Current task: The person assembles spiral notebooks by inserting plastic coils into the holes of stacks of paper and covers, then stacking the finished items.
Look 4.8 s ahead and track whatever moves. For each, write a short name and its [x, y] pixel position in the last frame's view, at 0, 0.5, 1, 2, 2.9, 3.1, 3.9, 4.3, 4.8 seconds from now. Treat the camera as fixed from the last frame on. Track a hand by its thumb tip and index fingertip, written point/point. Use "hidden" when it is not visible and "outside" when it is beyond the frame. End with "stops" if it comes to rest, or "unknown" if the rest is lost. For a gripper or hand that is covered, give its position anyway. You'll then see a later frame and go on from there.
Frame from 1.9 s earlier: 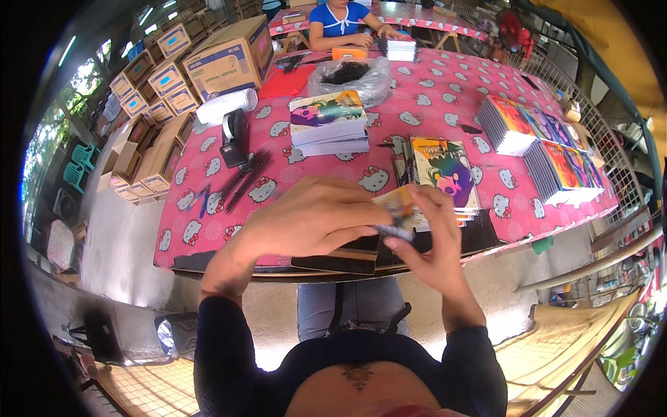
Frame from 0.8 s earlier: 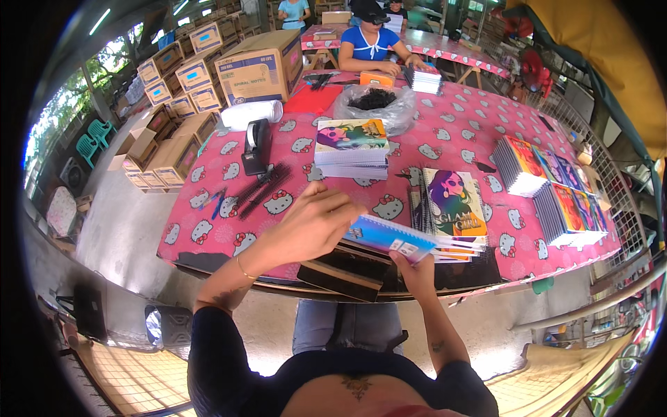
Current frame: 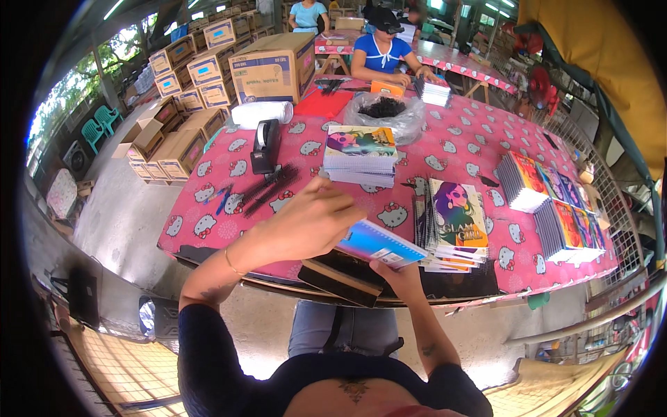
Glam Girl notebook with cream cover and blue back: [377, 245] [357, 241] [361, 239] [363, 238] [359, 238] [358, 238] [361, 245] [371, 248] [359, 244]
black plastic spiral coil: hidden hidden [269, 185] [277, 251] [289, 234] [293, 232] [303, 229] [323, 233] [345, 232]
left hand: [341, 228]/[358, 217] [288, 205]/[284, 193] [280, 185]/[279, 173] [304, 233]/[303, 228] [338, 257]/[320, 224] [340, 245]/[324, 207] [358, 261]/[360, 220] [367, 266]/[373, 226] [382, 265]/[387, 225]
right hand: [375, 261]/[379, 247] [373, 256]/[386, 235] [447, 241]/[451, 227] [326, 232]/[325, 225] [350, 238]/[345, 227] [366, 244]/[360, 231] [372, 247]/[369, 222] [394, 259]/[408, 220] [387, 256]/[386, 246]

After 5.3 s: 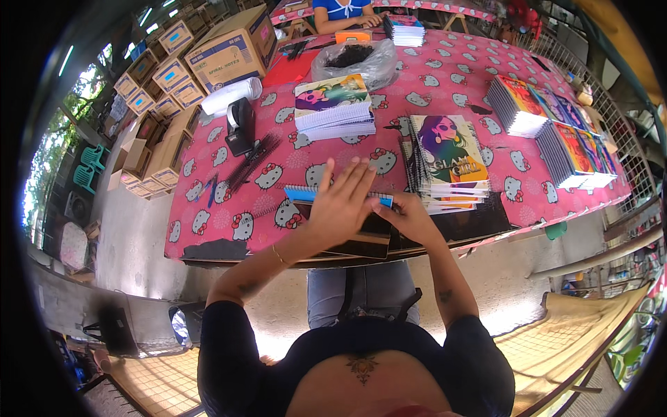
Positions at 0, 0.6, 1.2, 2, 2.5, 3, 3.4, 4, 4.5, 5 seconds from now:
Glam Girl notebook with cream cover and blue back: [340, 197] [339, 199] [452, 136] [456, 154] stops
Glam Girl notebook with cream cover and blue back: [331, 93] [331, 93] [331, 93] [378, 180] [352, 201] [356, 184] [364, 187] [362, 187] [360, 190] [350, 190]
black plastic spiral coil: hidden hidden hidden hidden hidden [266, 177] [273, 199] [268, 202] [273, 193] [283, 193]
left hand: [379, 209]/[376, 179] [375, 205]/[372, 196] [384, 142]/[386, 122] [334, 157]/[342, 146] [309, 205]/[304, 180] [291, 168]/[290, 160] [299, 189]/[297, 177] [298, 192]/[297, 181] [322, 194]/[304, 157] [335, 210]/[313, 175]
right hand: [379, 207]/[378, 202] [394, 204]/[393, 199] [454, 173]/[473, 150] [393, 203]/[407, 185] [378, 211]/[393, 182] [317, 192]/[320, 179] [317, 188]/[319, 183] [313, 188]/[319, 184] [329, 185]/[328, 179] [351, 193]/[343, 180]

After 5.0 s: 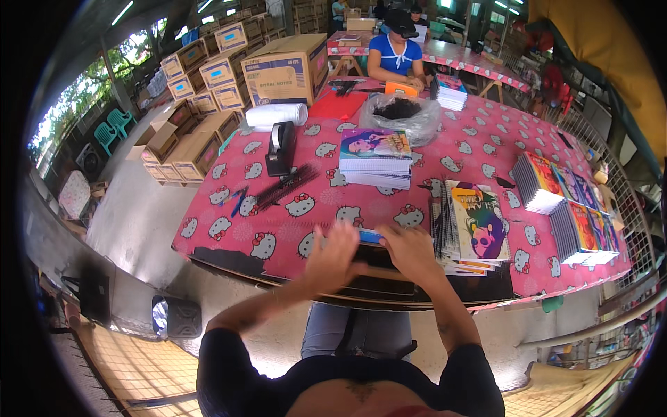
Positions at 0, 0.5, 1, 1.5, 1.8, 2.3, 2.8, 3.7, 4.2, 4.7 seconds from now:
Glam Girl notebook with cream cover and blue back: [377, 238] [380, 243] [386, 247] [372, 244] [364, 240] [356, 238] [357, 237] [476, 219] stops
black wooden slotted holder: [377, 271] [377, 271] [377, 271] [377, 271] [377, 271] [377, 271] [377, 271] [378, 260] [386, 243] [386, 237]
black plastic spiral coil: [315, 225] [329, 230] [331, 236] [359, 233] [364, 234] [359, 235] [362, 236] hidden hidden hidden
left hand: [360, 253]/[348, 216] [368, 277]/[372, 239] [379, 265]/[382, 224] [389, 266]/[396, 226] [393, 256]/[397, 215] [399, 251]/[400, 224] [393, 250]/[393, 244] [342, 137]/[342, 129] [338, 113]/[334, 111] [344, 96]/[339, 93]
right hand: [381, 241]/[377, 227] [384, 247]/[380, 228] [411, 256]/[417, 220] [401, 257]/[400, 244] [398, 257]/[395, 253] [399, 252]/[397, 243] [404, 243]/[408, 238] [394, 272]/[396, 233] [389, 258]/[400, 248] [385, 253]/[394, 242]

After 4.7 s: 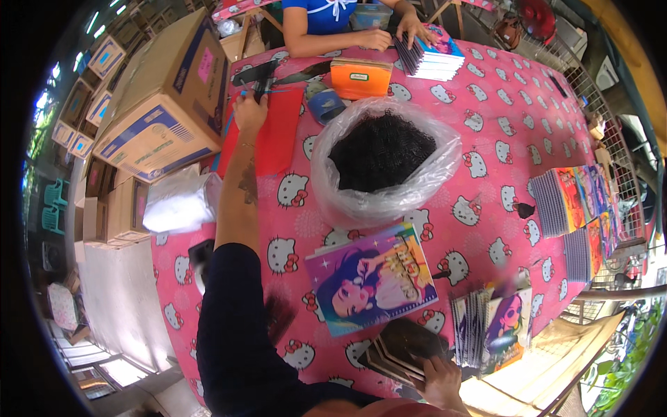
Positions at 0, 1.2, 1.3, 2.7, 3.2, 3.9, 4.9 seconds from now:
Glam Girl notebook with cream cover and blue back: [507, 328] [507, 328] [507, 328] [493, 315] [491, 344] [487, 393] [484, 401]
black wooden slotted holder: [406, 354] [394, 382] [394, 389] [374, 411] stops
stack of cream Glam Girl spiral notebooks: [493, 329] [493, 329] [493, 329] [488, 315] [490, 338] [510, 378] [511, 379]
bunch of black spiral coils: [263, 81] [177, 332] [189, 368] [273, 340] stops
left hand: [265, 97]/[255, 94] [148, 318]/[125, 295] [154, 354]/[123, 338] [479, 304]/[462, 278] [467, 319]/[479, 301] [489, 331]/[502, 316] [537, 391]/[559, 365]
right hand: [411, 377]/[419, 364] [401, 383]/[396, 367] [400, 387]/[394, 372] [525, 284]/[501, 276] [518, 326]/[518, 287] [495, 391]/[540, 364] [479, 379]/[532, 360]

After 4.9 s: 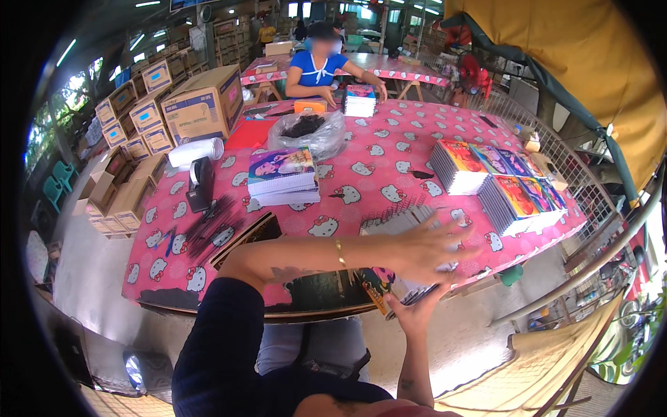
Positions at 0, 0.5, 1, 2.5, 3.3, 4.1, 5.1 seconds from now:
Glam Girl notebook with cream cover and blue back: [377, 289] [375, 277] [411, 241] [393, 218] stops
stack of cream Glam Girl spiral notebooks: [406, 261] [405, 261] [410, 246] [389, 226] stops
stack of pink and blue spiral notebooks: [360, 101] [360, 101] [360, 101] [360, 101] [422, 165] [420, 170] [423, 162]
left hand: [458, 278]/[474, 242] [417, 162]/[413, 146] [384, 182]/[405, 204] [379, 219]/[358, 226] [359, 175]/[346, 157] [411, 167]/[405, 171] [401, 157]/[398, 155]
right hand: [384, 296]/[452, 272] [388, 295]/[454, 272] [444, 239]/[449, 226] [401, 206]/[399, 214] [442, 160]/[448, 163] [438, 172]/[449, 173] [427, 190]/[435, 192]

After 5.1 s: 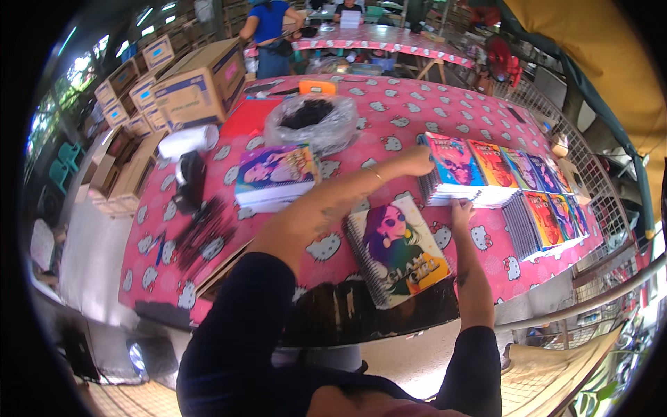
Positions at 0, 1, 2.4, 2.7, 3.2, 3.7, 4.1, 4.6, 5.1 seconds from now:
purple notebook with blue back: [277, 167] [279, 164] [308, 272] [308, 272] [300, 277] [292, 282] stops
black wooden slotted holder: [224, 271] [267, 313] [274, 325] stops
stack of pink and blue spiral notebooks: [450, 170] [436, 189] stops
black plastic spiral coil: hidden hidden hidden [201, 232] [208, 273] [210, 284] stops
left hand: [427, 165]/[423, 161] [261, 190]/[265, 180] [234, 252]/[229, 239] [219, 237]/[213, 227] [218, 277]/[217, 266] [228, 280]/[226, 269] [230, 280]/[229, 270] [232, 281]/[230, 270] [237, 282]/[235, 271]
right hand: [450, 200]/[459, 202] [298, 296]/[295, 271] [324, 293]/[335, 276] [324, 291]/[333, 274] [319, 293]/[331, 273] [244, 276]/[243, 269] [242, 279]/[242, 272] [243, 281]/[243, 272] [249, 285]/[243, 272]

